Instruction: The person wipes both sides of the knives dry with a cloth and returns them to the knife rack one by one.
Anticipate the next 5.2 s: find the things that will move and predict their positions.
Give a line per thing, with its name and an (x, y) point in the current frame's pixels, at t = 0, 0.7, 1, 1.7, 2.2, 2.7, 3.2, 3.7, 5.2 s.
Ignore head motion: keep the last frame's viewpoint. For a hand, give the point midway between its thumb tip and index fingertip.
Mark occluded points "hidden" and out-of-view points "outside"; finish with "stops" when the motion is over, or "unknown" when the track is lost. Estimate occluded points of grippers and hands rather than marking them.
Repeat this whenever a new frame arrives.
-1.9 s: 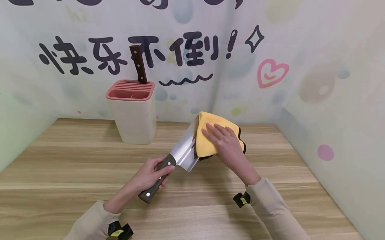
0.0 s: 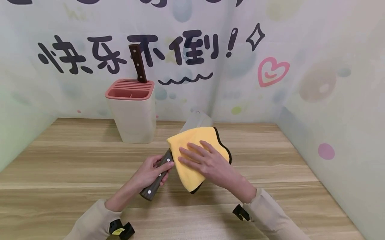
yellow cloth with black trim: (198, 155) (206, 147) (212, 145) (220, 139) (222, 137) (222, 138) (215, 144) (208, 152) (213, 149)
right hand: (189, 160) (197, 150) (201, 146) (211, 140) (215, 139) (213, 139) (205, 146) (197, 153) (202, 150)

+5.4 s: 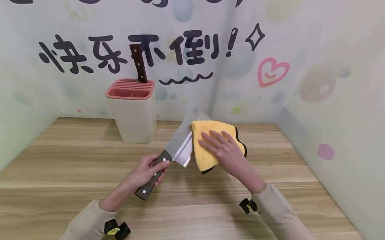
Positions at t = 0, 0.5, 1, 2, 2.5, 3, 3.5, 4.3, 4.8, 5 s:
yellow cloth with black trim: (217, 143) (224, 137) (227, 136) (217, 143) (212, 149) (208, 155) (205, 158) (208, 157) (212, 153) (214, 150)
right hand: (206, 144) (215, 137) (218, 135) (206, 145) (201, 151) (198, 157) (196, 162) (200, 159) (203, 154) (204, 152)

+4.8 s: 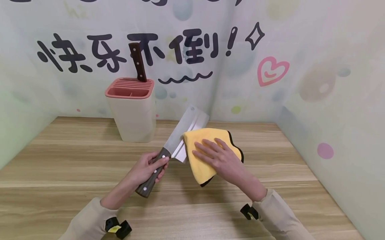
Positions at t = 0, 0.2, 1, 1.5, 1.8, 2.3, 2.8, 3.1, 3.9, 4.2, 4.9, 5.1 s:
yellow cloth with black trim: (211, 153) (213, 150) (220, 142) (224, 138) (226, 137) (226, 136) (221, 137) (217, 139) (207, 148) (204, 150) stops
right hand: (202, 154) (203, 152) (212, 143) (215, 140) (217, 138) (217, 137) (212, 138) (207, 141) (197, 151) stops

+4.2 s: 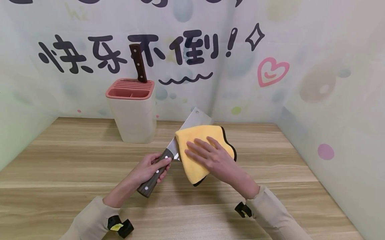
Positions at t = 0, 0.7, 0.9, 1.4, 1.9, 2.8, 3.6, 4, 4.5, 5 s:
yellow cloth with black trim: (204, 151) (203, 150) (204, 150) (208, 145) (213, 142) (220, 136) (221, 135) (217, 137) (210, 140) (201, 145)
left hand: (171, 162) (170, 162) (170, 163) (169, 164) (168, 165) (168, 166) (167, 169) (169, 168) (171, 166) (172, 164)
right hand: (195, 153) (195, 153) (196, 152) (199, 146) (203, 142) (211, 136) (212, 135) (207, 137) (199, 142) (192, 147)

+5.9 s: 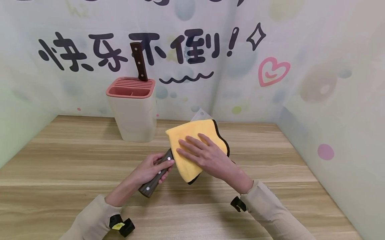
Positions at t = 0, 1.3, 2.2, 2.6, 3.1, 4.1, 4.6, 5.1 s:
yellow cloth with black trim: (197, 147) (211, 133) (220, 127) (219, 128) (213, 133) (199, 147) stops
right hand: (188, 151) (201, 134) (212, 127) (211, 128) (203, 134) (189, 149) (186, 153) (190, 151)

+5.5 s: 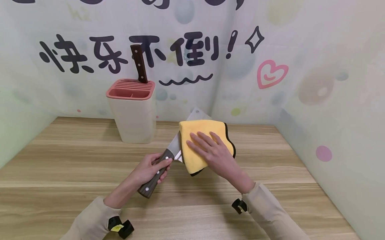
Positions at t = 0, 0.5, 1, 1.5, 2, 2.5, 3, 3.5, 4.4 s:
steel cleaver with dark handle: (177, 146) (177, 147) (178, 147) (178, 146) (178, 145) (179, 143) (181, 139) (182, 138) (182, 136)
yellow cloth with black trim: (205, 144) (212, 138) (217, 134) (216, 137) (209, 141) (205, 144) (200, 148) (196, 151) (194, 158)
left hand: (171, 163) (171, 164) (172, 164) (172, 163) (173, 162) (174, 155) (175, 149) (176, 148) (176, 145)
right hand: (195, 145) (203, 138) (208, 135) (206, 138) (198, 141) (194, 144) (188, 148) (184, 151) (182, 160)

